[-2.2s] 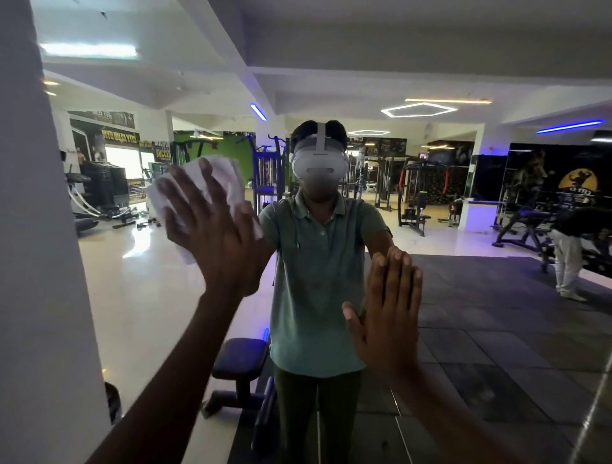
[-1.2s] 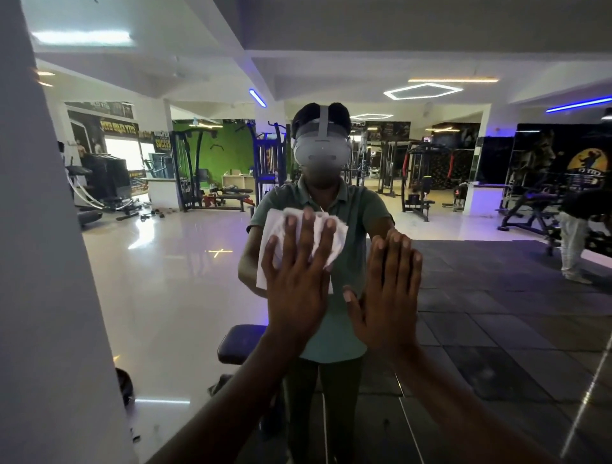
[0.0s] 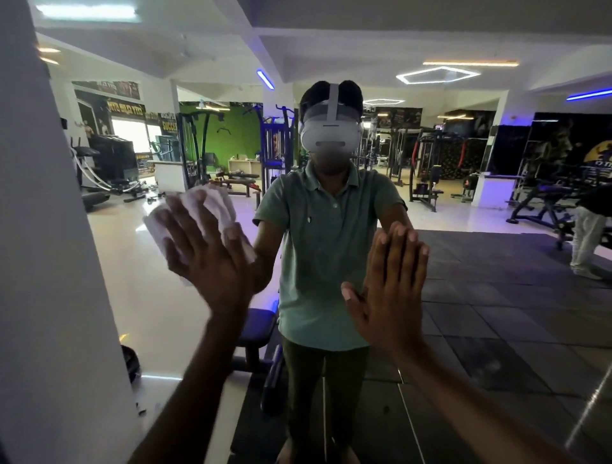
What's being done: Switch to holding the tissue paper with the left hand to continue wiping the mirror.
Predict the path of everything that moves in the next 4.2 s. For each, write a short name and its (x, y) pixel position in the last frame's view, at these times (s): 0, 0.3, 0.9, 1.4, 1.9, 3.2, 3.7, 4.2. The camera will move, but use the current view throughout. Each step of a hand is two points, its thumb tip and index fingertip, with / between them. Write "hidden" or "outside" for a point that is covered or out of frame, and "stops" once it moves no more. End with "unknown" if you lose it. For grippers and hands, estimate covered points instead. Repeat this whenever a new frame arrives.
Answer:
white tissue paper: (199, 227) (286, 244) (296, 299) (297, 293) (301, 293) (245, 275) (156, 299) (154, 331)
left hand: (224, 226)/(188, 199) (310, 267)/(314, 230) (318, 322)/(320, 282) (326, 309)/(314, 269) (321, 318)/(323, 278) (270, 300)/(270, 261) (179, 313)/(165, 280) (183, 339)/(164, 311)
right hand: (348, 277)/(388, 233) (353, 283)/(387, 235) (354, 285)/(386, 237) (349, 291)/(385, 245) (353, 306)/(382, 264) (309, 329)/(331, 285) (277, 361)/(300, 319) (274, 387)/(293, 344)

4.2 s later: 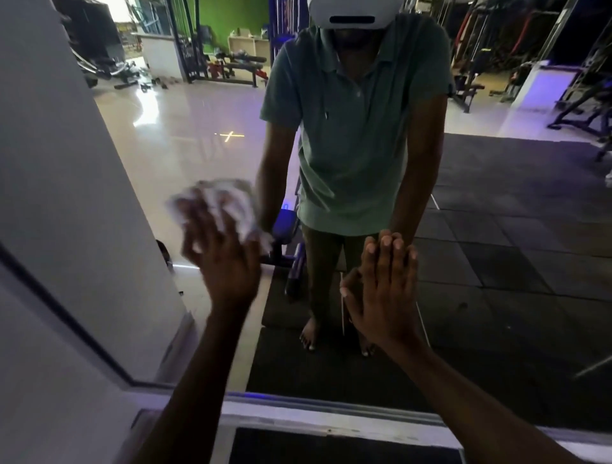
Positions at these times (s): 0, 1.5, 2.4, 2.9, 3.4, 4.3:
white tissue paper: (218, 215) (281, 245) (371, 258) (415, 225) (485, 100) outside
left hand: (252, 226)/(225, 192) (308, 244)/(268, 227) (404, 258)/(346, 255) (457, 242)/(421, 204) (507, 134)/(521, 66) outside
right hand: (344, 280)/(376, 238) (406, 291)/(445, 252) (464, 302)/(514, 261) (479, 294)/(539, 250) (554, 205)/outside outside

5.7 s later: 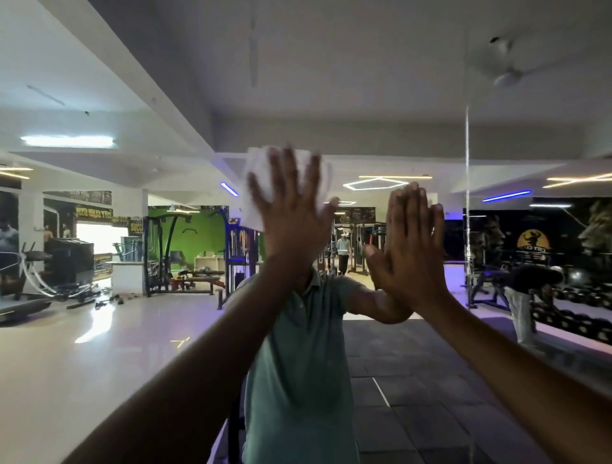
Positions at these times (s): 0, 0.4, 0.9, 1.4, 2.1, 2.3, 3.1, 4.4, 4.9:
white tissue paper: (285, 187) (302, 176) (321, 167) (321, 143) (379, 170) (336, 162) (334, 222) (211, 327) (211, 384)
left hand: (333, 195)/(312, 153) (341, 189)/(324, 148) (357, 170)/(336, 133) (361, 142)/(337, 106) (395, 192)/(403, 156) (363, 161)/(344, 125) (354, 233)/(349, 196) (235, 331)/(209, 298) (238, 386)/(205, 365)
right hand: (368, 238)/(402, 191) (401, 232)/(439, 186) (400, 237)/(438, 188) (404, 200)/(438, 153) (422, 243)/(451, 195) (440, 258)/(471, 214) (432, 293)/(470, 246) (340, 425)/(371, 369) (338, 459)/(367, 402)

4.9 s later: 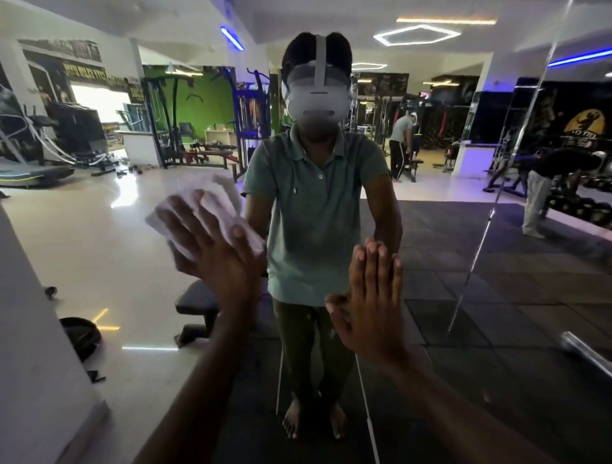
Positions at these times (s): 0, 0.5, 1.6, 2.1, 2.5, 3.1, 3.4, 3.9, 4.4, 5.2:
white tissue paper: (203, 220) (265, 288) (222, 328) (226, 349) (228, 345) (273, 350) (261, 350) (332, 329) (355, 318) (337, 314)
left hand: (231, 223)/(194, 202) (293, 292)/(261, 270) (238, 331)/(201, 320) (246, 349)/(205, 348) (249, 341)/(209, 328) (298, 342)/(260, 328) (276, 344)/(241, 336) (366, 323)/(326, 304) (372, 336)/(375, 306) (352, 333)/(350, 304)
right hand: (331, 292)/(365, 248) (329, 335)/(359, 292) (334, 365)/(354, 324) (333, 365)/(352, 328) (333, 371)/(353, 334) (328, 374)/(350, 337) (358, 380)/(363, 341) (412, 360)/(432, 322) (394, 375)/(413, 332) (385, 371)/(411, 332)

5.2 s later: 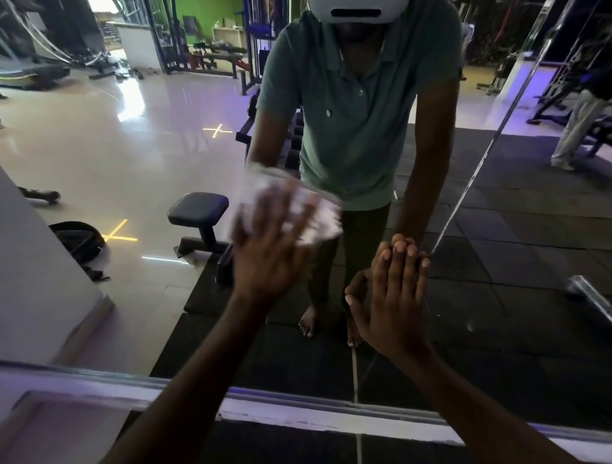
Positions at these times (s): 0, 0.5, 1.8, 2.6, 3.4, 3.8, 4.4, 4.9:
white tissue paper: (287, 209) (237, 232) (257, 231) (280, 173) outside hidden hidden hidden
left hand: (308, 236)/(304, 195) (259, 224)/(217, 207) (288, 245)/(260, 204) (319, 199)/(298, 144) outside unknown
right hand: (351, 286)/(389, 243) (355, 288)/(388, 244) (341, 275)/(379, 221) (340, 231)/(374, 175) outside unknown

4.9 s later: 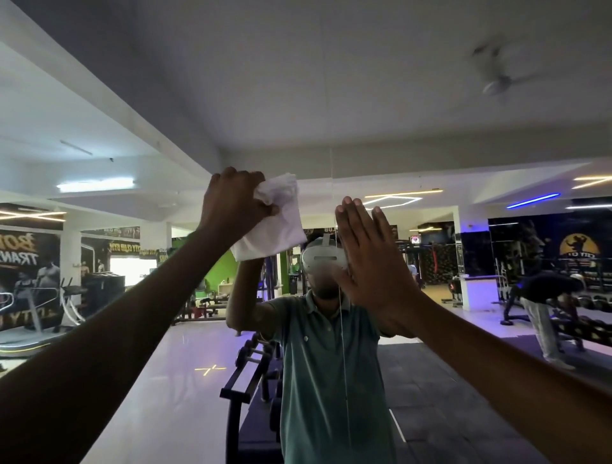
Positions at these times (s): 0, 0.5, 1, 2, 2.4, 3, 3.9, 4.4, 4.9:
white tissue paper: (270, 218) (288, 218) (278, 189) (253, 176) (291, 187) (289, 266) (300, 388) (247, 444) outside
left hand: (273, 201)/(257, 191) (331, 239)/(309, 188) (306, 198)/(290, 162) (273, 174)/(248, 141) (321, 192)/(305, 155) (321, 269)/(303, 234) (328, 407)/(323, 364) (273, 444)/(243, 410) outside
right hand: (330, 260)/(344, 207) (350, 258)/(370, 211) (351, 260)/(373, 213) (359, 237)/(383, 189) (360, 249)/(384, 203) (360, 341)/(384, 292) (359, 452)/(382, 394) outside/(389, 462) outside

